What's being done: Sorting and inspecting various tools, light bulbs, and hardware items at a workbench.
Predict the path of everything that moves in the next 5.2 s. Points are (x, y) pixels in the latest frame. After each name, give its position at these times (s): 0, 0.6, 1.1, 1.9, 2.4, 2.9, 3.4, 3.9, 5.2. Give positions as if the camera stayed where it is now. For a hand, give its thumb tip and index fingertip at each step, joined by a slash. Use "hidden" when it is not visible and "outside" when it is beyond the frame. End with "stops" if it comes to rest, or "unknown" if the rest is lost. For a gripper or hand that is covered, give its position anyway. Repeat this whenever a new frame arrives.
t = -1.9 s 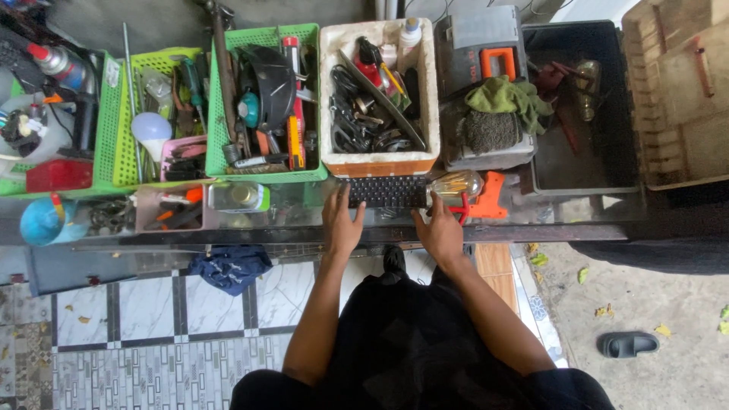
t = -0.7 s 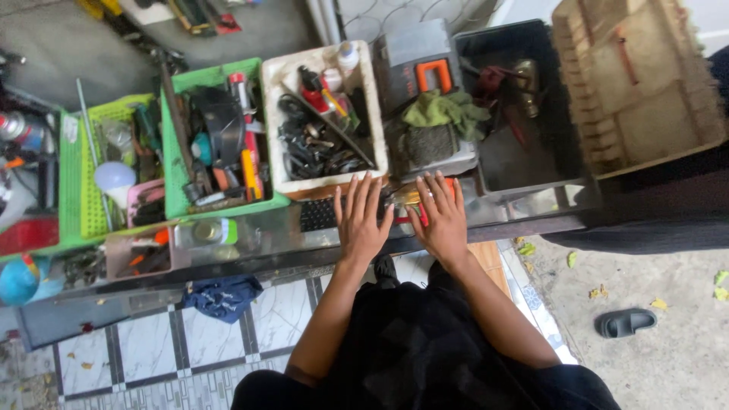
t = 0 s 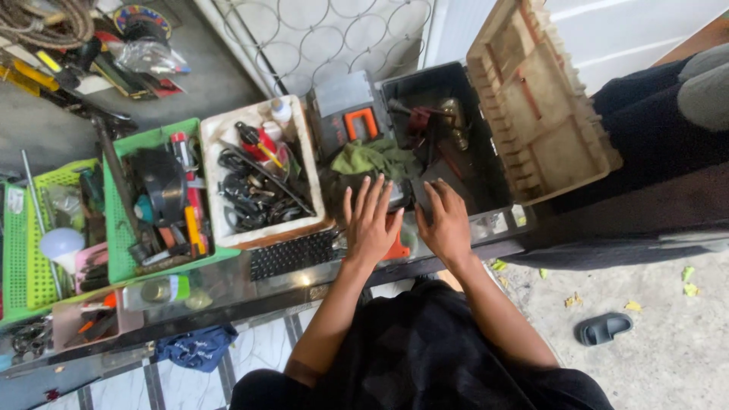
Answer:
dark red metal clamp body: (420, 118) (420, 118) (428, 116) (438, 111) (410, 158) (345, 204) (281, 225) (257, 243) (229, 282)
left hand: (401, 209)/(389, 183) (441, 183)/(426, 156) (454, 170)/(440, 144) (452, 175)/(435, 150) (439, 177)/(395, 145) (359, 212)/(345, 197) (251, 237)/(256, 220) (213, 260)/(226, 239) (234, 307)/(186, 283)
right hand: (418, 207)/(427, 182) (449, 158)/(457, 131) (431, 120)/(438, 102) (463, 97)/(461, 98) (441, 144)/(435, 142) (363, 207)/(357, 191) (320, 256)/(321, 220) (274, 302)/(274, 258) (182, 293)/(197, 282)

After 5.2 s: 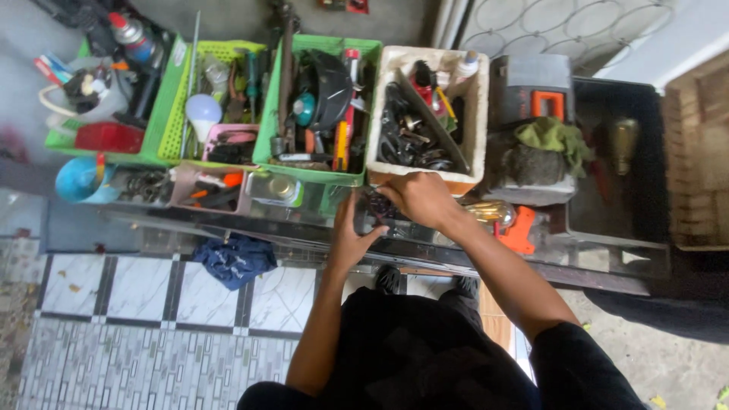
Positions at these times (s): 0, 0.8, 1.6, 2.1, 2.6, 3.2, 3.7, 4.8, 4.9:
dark red metal clamp body: (379, 205) (351, 204) (356, 199) (355, 203) stops
left hand: (387, 228)/(354, 188) (360, 219)/(332, 185) (363, 207)/(338, 183) (392, 201)/(376, 174) (448, 198)/(439, 168) (512, 192)/(511, 158) (564, 188)/(567, 146) (630, 171)/(626, 140) (629, 171)/(624, 141)
right hand: (380, 192)/(387, 188) (341, 188)/(355, 191) (361, 196)/(365, 174) (406, 201)/(414, 172) (466, 201)/(480, 172) (529, 199)/(554, 171) (578, 190)/(607, 163) (622, 170)/(632, 144) (627, 163)/(626, 142)

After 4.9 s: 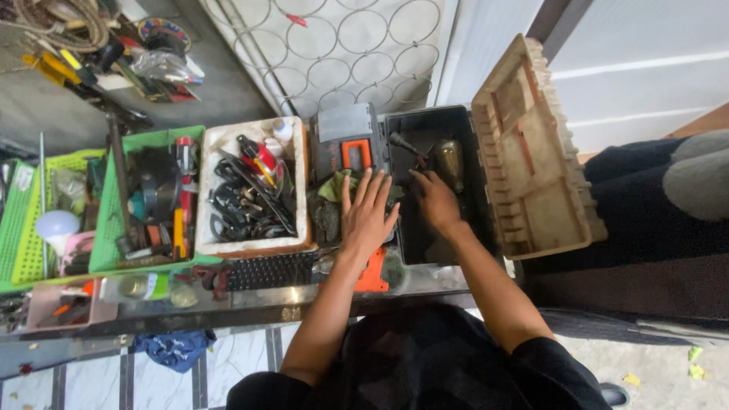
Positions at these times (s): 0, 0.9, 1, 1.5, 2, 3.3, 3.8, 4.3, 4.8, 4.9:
T-handled clamp screw: (420, 166) (428, 182) (424, 192) (399, 236) (381, 250) (385, 257) (371, 253) (312, 256) (265, 260) (267, 262)
left hand: (398, 204)/(387, 177) (417, 211)/(398, 178) (414, 212)/(396, 177) (380, 235)/(389, 222) (353, 268)/(353, 242) (357, 281)/(353, 258) (335, 277)/(335, 252) (261, 274)/(261, 257) (217, 274)/(214, 256) (221, 274)/(216, 258)
right hand: (416, 190)/(411, 171) (458, 174)/(457, 169) (453, 178)/(449, 172) (399, 218)/(393, 206) (403, 270)/(402, 258) (414, 291)/(415, 237) (389, 302)/(387, 229) (311, 286)/(302, 230) (245, 270)/(241, 265) (245, 271)/(244, 265)

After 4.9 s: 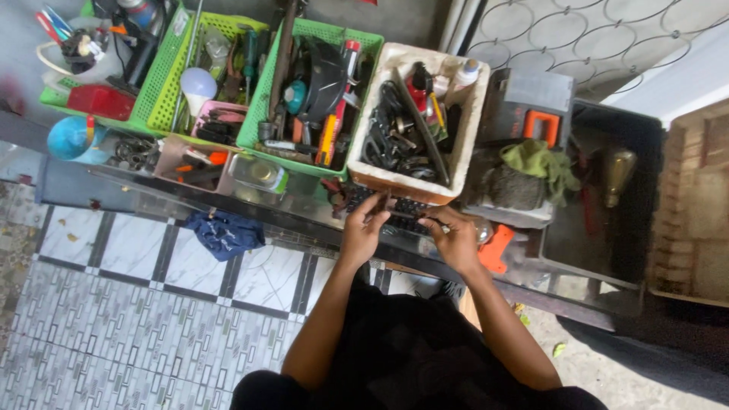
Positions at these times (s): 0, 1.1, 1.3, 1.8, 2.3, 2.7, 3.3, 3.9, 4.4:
T-handled clamp screw: (408, 213) (399, 213) (399, 211) (393, 217) stops
large steel pincers: hidden hidden hidden hidden hidden hidden hidden (619, 194) (607, 183)
left hand: (387, 212)/(385, 193) (373, 222)/(388, 202) (374, 228)/(386, 197) (386, 228)/(384, 195) (420, 223)/(418, 197) (460, 226)/(463, 201) (525, 233)/(538, 210) (595, 228)/(609, 203) (589, 224)/(595, 198)
right hand: (423, 221)/(423, 214) (405, 224)/(405, 212) (400, 225)/(404, 208) (402, 227)/(408, 210) (436, 226)/(449, 205) (474, 233)/(492, 213) (552, 245)/(573, 229) (592, 216)/(605, 220) (581, 198)/(590, 203)

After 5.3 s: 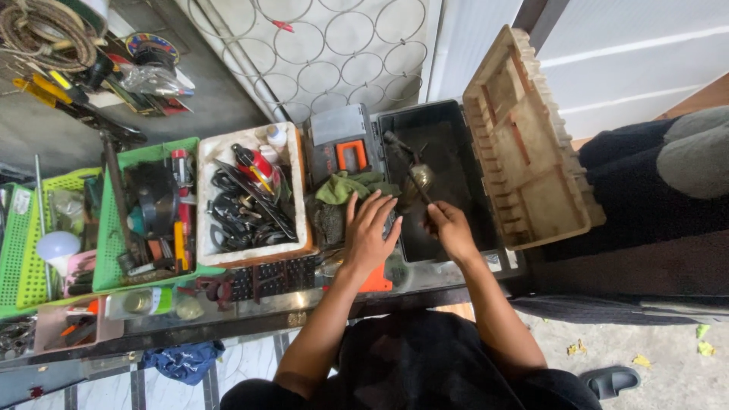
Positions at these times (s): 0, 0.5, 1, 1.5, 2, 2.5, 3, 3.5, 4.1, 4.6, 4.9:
large steel pincers: (420, 189) (425, 175) (424, 177) (396, 162) (343, 166) (330, 169) (318, 184) (293, 198) (250, 233) (195, 297) (192, 306)
amber glass filament bulb: (420, 178) (399, 165) stops
left hand: (400, 218)/(394, 200) (424, 216)/(413, 193) (442, 217)/(443, 198) (382, 222)/(394, 217) (352, 221)/(361, 216) (335, 229)/(345, 224) (313, 236)/(320, 225) (291, 245)/(296, 233) (235, 279)/(238, 257) (136, 332)/(97, 291) (128, 338)/(94, 307)
right hand: (431, 205)/(424, 215) (447, 223)/(440, 233) (434, 243)/(429, 242) (425, 217)/(443, 206) (388, 239)/(380, 230) (358, 255)/(359, 217) (329, 267)/(331, 225) (298, 279)/(312, 227) (258, 294)/(268, 257) (226, 324)/(218, 289) (222, 326)/(212, 289)

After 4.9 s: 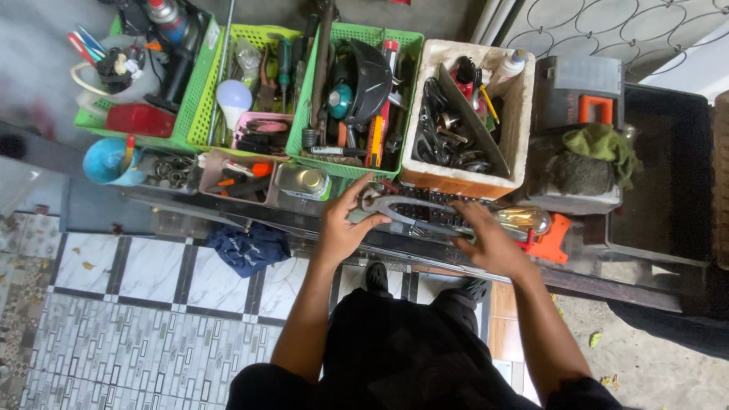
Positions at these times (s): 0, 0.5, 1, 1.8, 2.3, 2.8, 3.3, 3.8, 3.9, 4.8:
large steel pincers: (404, 210) (418, 211) (432, 210) (430, 202) stops
red-handled small pry bar: (633, 185) (633, 185) (633, 185) (633, 185) (633, 185) (633, 185) (633, 185) (644, 171) (642, 171) (690, 162)
left hand: (388, 218)/(371, 173) (397, 220)/(387, 199) (416, 213)/(402, 193) (444, 210)/(432, 190) (500, 224)/(497, 193) (589, 228)/(596, 199) (668, 223)/(678, 192) (666, 215)/(668, 186) (667, 214)/(669, 185) (650, 190)/(650, 170)
right hand: (450, 242)/(452, 202) (461, 233)/(460, 197) (479, 229)/(479, 197) (493, 227)/(504, 201) (524, 222)/(545, 198) (613, 230)/(641, 209) (693, 211)/(704, 203) (637, 205)/(645, 204) (639, 203)/(642, 205) (726, 209)/(726, 206)

